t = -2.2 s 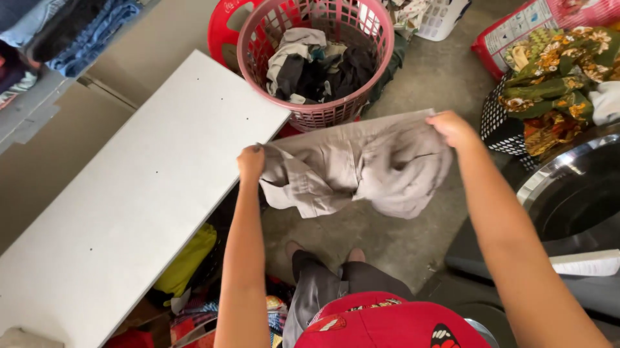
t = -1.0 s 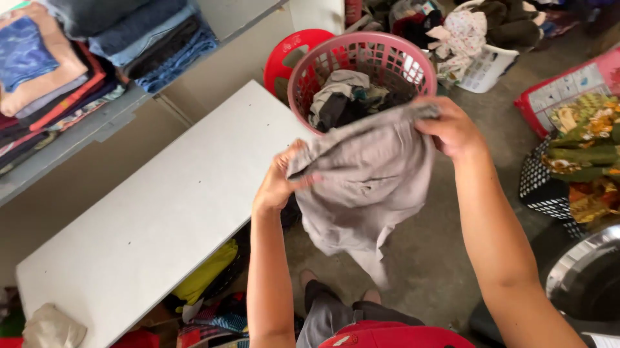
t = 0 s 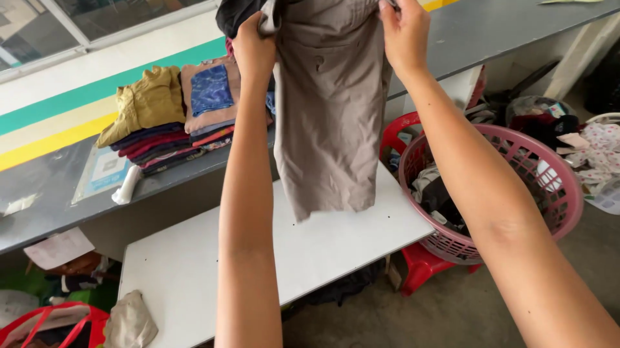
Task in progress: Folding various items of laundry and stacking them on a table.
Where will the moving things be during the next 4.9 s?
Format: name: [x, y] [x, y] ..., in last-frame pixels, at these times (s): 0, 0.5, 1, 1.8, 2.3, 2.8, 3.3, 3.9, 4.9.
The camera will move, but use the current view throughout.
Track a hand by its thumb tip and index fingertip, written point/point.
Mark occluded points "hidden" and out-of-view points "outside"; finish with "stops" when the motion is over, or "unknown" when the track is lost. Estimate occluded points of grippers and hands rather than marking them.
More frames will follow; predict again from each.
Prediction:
taupe button shorts: [329, 102] [323, 219] [310, 201] [306, 216] [305, 227] [303, 215] [363, 169] [352, 83] [352, 83]
light khaki elastic-waist shorts: [472, 188] [472, 188] [472, 188] [472, 188] [472, 188] [472, 188] hidden hidden [465, 200]
left hand: [275, 35]/[266, 13] [287, 271]/[295, 256] [262, 170]/[258, 161] [289, 278]/[293, 265] [276, 248]/[274, 242] [280, 198]/[260, 203] [330, 155]/[325, 155] [388, 96]/[379, 79] [418, 207]/[420, 193]
right hand: [382, 4]/outside [382, 244]/[377, 234] [327, 126]/[326, 121] [360, 244]/[355, 238] [335, 209]/[334, 206] [313, 192]/[332, 178] [377, 142]/[381, 139] [413, 87]/[419, 80] [463, 214]/[471, 201]

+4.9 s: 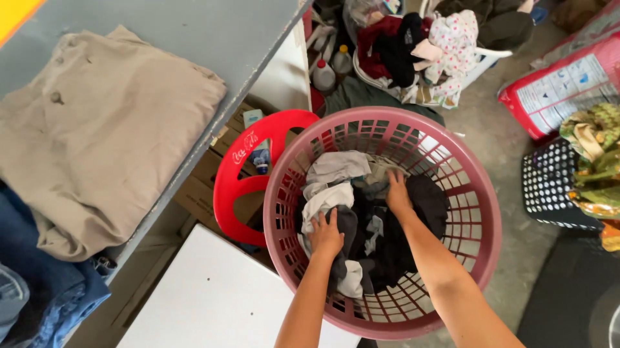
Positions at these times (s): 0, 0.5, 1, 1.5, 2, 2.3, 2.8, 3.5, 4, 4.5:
light khaki elastic-waist shorts: [383, 172] [364, 172] [450, 311] outside outside outside outside outside outside outside
left hand: [342, 233]/[333, 206] [341, 230]/[330, 211] [415, 283]/[438, 209] outside unknown
right hand: [387, 189]/[388, 168] [371, 187]/[381, 180] outside outside outside outside outside outside outside outside

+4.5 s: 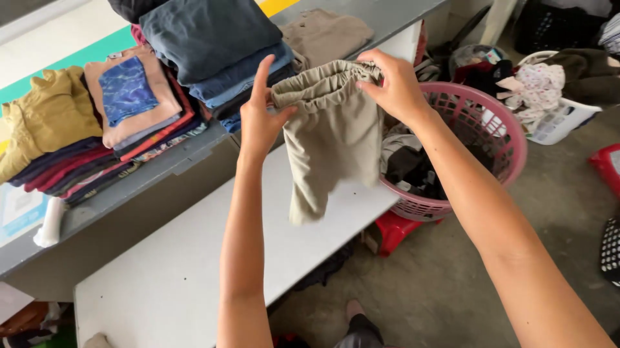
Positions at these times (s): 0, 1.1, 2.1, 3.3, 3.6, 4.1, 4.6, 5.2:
light khaki elastic-waist shorts: [331, 135] [315, 177] [344, 65] [321, 44] stops
charcoal elastic-waist shorts: [450, 157] [450, 157] [450, 157] [451, 185] [438, 137] [420, 110] [406, 136] [414, 127]
black sock with pastel stripes: hidden hidden hidden [445, 160] [432, 122] [477, 91] [443, 154] [443, 154]
left hand: [296, 111]/[275, 71] [286, 176]/[287, 174] [323, 86]/[313, 83] [408, 160]/[402, 144] [419, 148]/[417, 130] [383, 129]/[376, 114] [400, 165]/[397, 159] [414, 181]/[404, 162]
right hand: [358, 89]/[360, 62] [339, 182]/[330, 176] [375, 43]/[377, 45] [439, 173]/[452, 173] [435, 119]/[435, 128] [481, 74]/[467, 83] [419, 175]/[416, 158] [452, 103]/[452, 97]

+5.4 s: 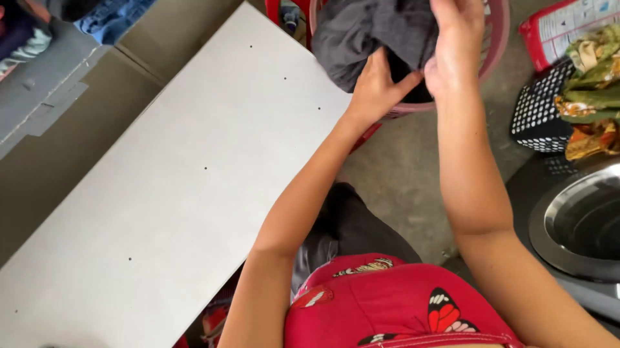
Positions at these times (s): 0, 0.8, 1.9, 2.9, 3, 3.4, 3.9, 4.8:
charcoal elastic-waist shorts: [373, 39] [484, 159] [511, 205] [437, 210] [440, 214] [459, 205] [458, 187] [507, 196]
left hand: [418, 81]/[389, 51] [462, 92]/[446, 100] [526, 155]/[540, 155] [520, 186]/[497, 190] [501, 177]/[483, 180] [485, 162]/[464, 167] [491, 157]/[471, 164] [454, 192]/[438, 175]
right hand: outside outside [532, 190]/[535, 177] [458, 175]/[454, 173] [460, 183]/[455, 183] [486, 216]/[486, 208] [498, 213]/[504, 192] [611, 148]/[596, 150]

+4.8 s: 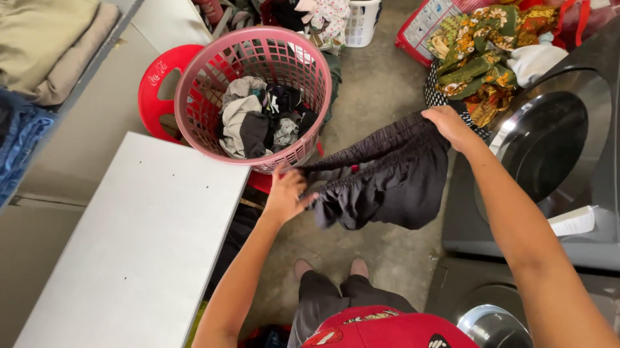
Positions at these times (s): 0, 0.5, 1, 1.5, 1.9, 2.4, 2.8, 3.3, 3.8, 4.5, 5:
charcoal elastic-waist shorts: [383, 179] [349, 186] [281, 203] [19, 173] [133, 210] [157, 216] [149, 207] [128, 179] [146, 163] [17, 9] [29, 34]
light grey garment with dark panel: [244, 122] [244, 122] [244, 122] [244, 122] [244, 122] [244, 122] [244, 122] [244, 122] [244, 122] [244, 122] [233, 115]
left hand: [320, 199]/[306, 190] [307, 168]/[305, 149] [231, 193]/[213, 178] outside [145, 268]/[143, 256] [86, 222]/[89, 227] [133, 188]/[137, 184] [76, 206]/[104, 209] [111, 173]/[102, 182] outside [236, 88]/[220, 84]
right hand: [428, 110]/[423, 114] [378, 135]/[378, 138] [247, 172]/[239, 153] [43, 110]/[29, 89] [187, 228]/[167, 222] [201, 234]/[170, 235] [161, 219]/[149, 210] [127, 158]/[135, 137] [134, 132]/[141, 133] outside [258, 68]/[260, 67]

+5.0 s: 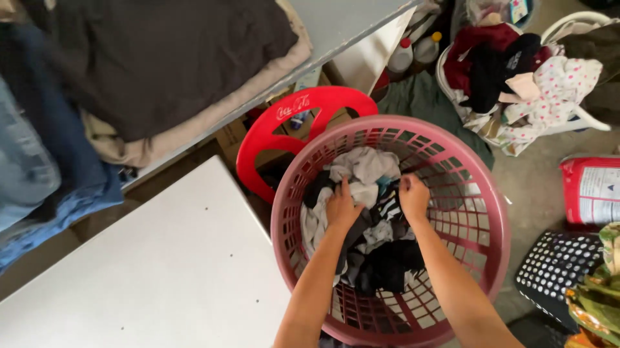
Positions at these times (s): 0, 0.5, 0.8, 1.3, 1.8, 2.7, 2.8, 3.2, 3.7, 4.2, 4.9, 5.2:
navy patterned shorts: hidden [393, 194] [397, 218] [381, 200] [306, 224] outside outside outside outside outside outside outside
black sock with pastel stripes: [389, 203] [358, 196] [310, 189] stops
light grey garment with dark panel: [334, 208] [364, 242] [338, 248] stops
left hand: [361, 194]/[347, 174] [359, 240]/[352, 227] [367, 237]/[357, 196] [339, 214]/[345, 205] [252, 221]/[282, 206] outside outside outside outside outside outside outside
right hand: [401, 175]/[403, 172] [380, 196]/[383, 189] [404, 211]/[396, 203] [434, 192]/[429, 197] [348, 231]/[337, 222] outside outside outside outside outside outside outside

